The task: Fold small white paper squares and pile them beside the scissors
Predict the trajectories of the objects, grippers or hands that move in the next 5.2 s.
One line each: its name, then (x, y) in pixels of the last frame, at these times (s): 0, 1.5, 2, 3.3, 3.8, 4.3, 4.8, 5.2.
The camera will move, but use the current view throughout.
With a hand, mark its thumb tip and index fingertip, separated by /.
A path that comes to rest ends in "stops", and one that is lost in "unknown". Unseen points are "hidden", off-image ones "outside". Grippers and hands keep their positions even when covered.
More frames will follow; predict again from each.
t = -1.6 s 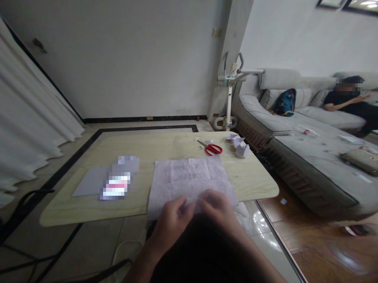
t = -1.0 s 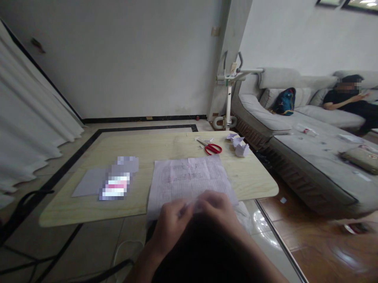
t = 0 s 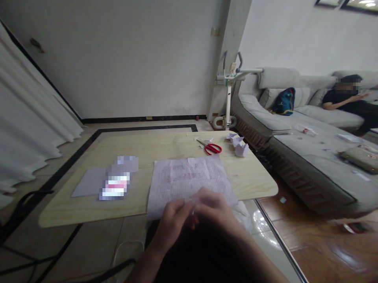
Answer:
left hand: (195, 200)/(196, 217) (193, 204)/(195, 206) (191, 204)/(193, 211) (192, 203)/(192, 213) (189, 201)/(191, 210) (188, 199)/(188, 211) (189, 199)/(189, 215) (192, 200)/(193, 218)
right hand: (194, 207)/(194, 207) (200, 200)/(200, 206) (199, 199)/(202, 208) (197, 202)/(202, 210) (196, 201)/(200, 211) (196, 201)/(201, 211) (196, 204)/(198, 209) (199, 201)/(202, 209)

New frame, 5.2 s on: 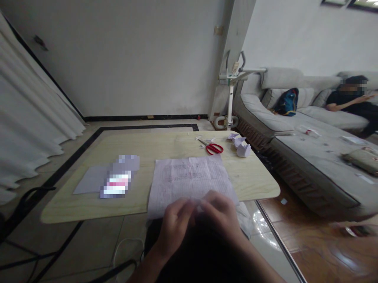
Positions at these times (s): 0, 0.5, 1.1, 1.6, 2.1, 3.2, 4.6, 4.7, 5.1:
left hand: (194, 200)/(194, 217) (192, 200)/(192, 218) (196, 203)/(196, 220) (196, 205)/(193, 222) (198, 208)/(193, 227) (193, 203)/(190, 223) (190, 204)/(186, 224) (188, 203)/(184, 221) (190, 202)/(189, 216)
right hand: (200, 201)/(204, 209) (199, 201)/(204, 207) (199, 202)/(205, 212) (200, 201)/(204, 213) (202, 206)/(211, 219) (199, 211)/(205, 222) (197, 206)/(204, 218) stops

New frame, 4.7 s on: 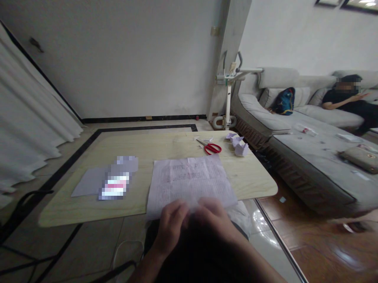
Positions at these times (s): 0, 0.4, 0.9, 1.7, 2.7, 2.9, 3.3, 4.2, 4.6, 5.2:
left hand: (186, 203)/(183, 221) (189, 202)/(188, 216) (190, 201)/(190, 218) (194, 206)/(190, 221) (193, 204)/(188, 219) (194, 204)/(190, 221) (192, 206)/(194, 193) (192, 208)/(195, 196) (193, 206)/(197, 196) (194, 206)/(199, 197)
right hand: (195, 206)/(202, 218) (197, 205)/(203, 218) (196, 201)/(202, 216) (200, 200)/(208, 211) (196, 206)/(198, 210) (197, 204)/(199, 213) (202, 201)/(212, 217) (195, 207)/(193, 203) (196, 205)/(192, 199) (197, 206)/(191, 201)

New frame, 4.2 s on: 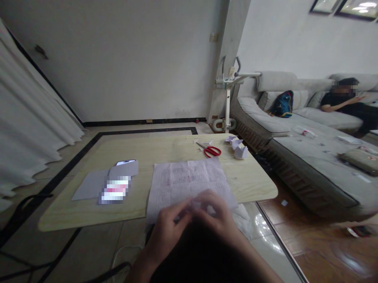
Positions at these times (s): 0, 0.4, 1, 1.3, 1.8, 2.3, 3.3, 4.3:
left hand: (192, 211)/(195, 199) (193, 210)/(198, 200) (195, 210)/(199, 200) (196, 212)/(200, 202) (196, 210)/(200, 201) (195, 206)/(198, 197) (193, 201)/(194, 196) (197, 204)/(199, 205)
right hand: (195, 210)/(193, 206) (197, 208)/(192, 202) (198, 209)/(191, 204) (197, 209)/(192, 206) (198, 208)/(192, 205) (201, 205)/(195, 196) (204, 204)/(202, 203) (200, 202)/(199, 206)

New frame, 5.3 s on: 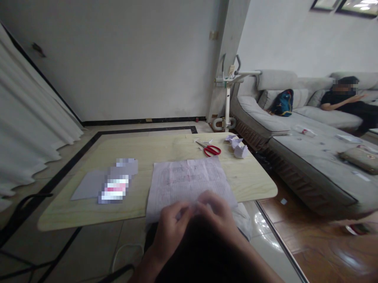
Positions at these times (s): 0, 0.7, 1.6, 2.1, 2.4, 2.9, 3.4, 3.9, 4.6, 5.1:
small white folded paper: (196, 208) (196, 212) (196, 207) (196, 208) (196, 213) (194, 212) (196, 215) (196, 218) (194, 208) (194, 209)
left hand: (194, 206)/(196, 214) (196, 213)/(191, 228) (191, 207)/(188, 224) (195, 209)/(189, 226) (198, 212)/(192, 230) (189, 208)/(188, 226) (200, 215)/(194, 229) (204, 220)/(197, 240) (198, 211)/(193, 228) (200, 212)/(195, 228)
right hand: (198, 203)/(199, 209) (197, 210)/(206, 222) (194, 209)/(197, 217) (197, 204)/(203, 217) (198, 208)/(204, 222) (199, 209)/(205, 221) (198, 209)/(208, 221) (199, 210)/(204, 225) (199, 207)/(200, 218) (199, 206)/(203, 220)

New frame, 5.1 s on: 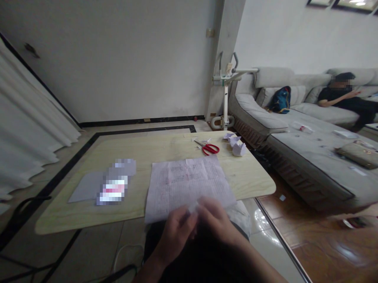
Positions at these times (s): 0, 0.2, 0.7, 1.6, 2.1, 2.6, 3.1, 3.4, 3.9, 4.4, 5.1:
left hand: (199, 211)/(194, 226) (199, 212)/(194, 228) (188, 206)/(191, 208) (189, 208)/(192, 201) (186, 205)/(187, 202) (189, 207)/(194, 210) (189, 207)/(193, 212) (188, 205)/(191, 212) (189, 204)/(192, 210) (187, 201)/(188, 201) (191, 206)/(196, 207)
right hand: (198, 205)/(202, 219) (197, 207)/(201, 221) (200, 200)/(208, 213) (198, 204)/(199, 211) (198, 205)/(197, 206) (195, 207)/(194, 209) (196, 205)/(197, 212) (196, 205)/(197, 211) (196, 203)/(197, 210) (200, 201)/(194, 197) (198, 203)/(197, 206)

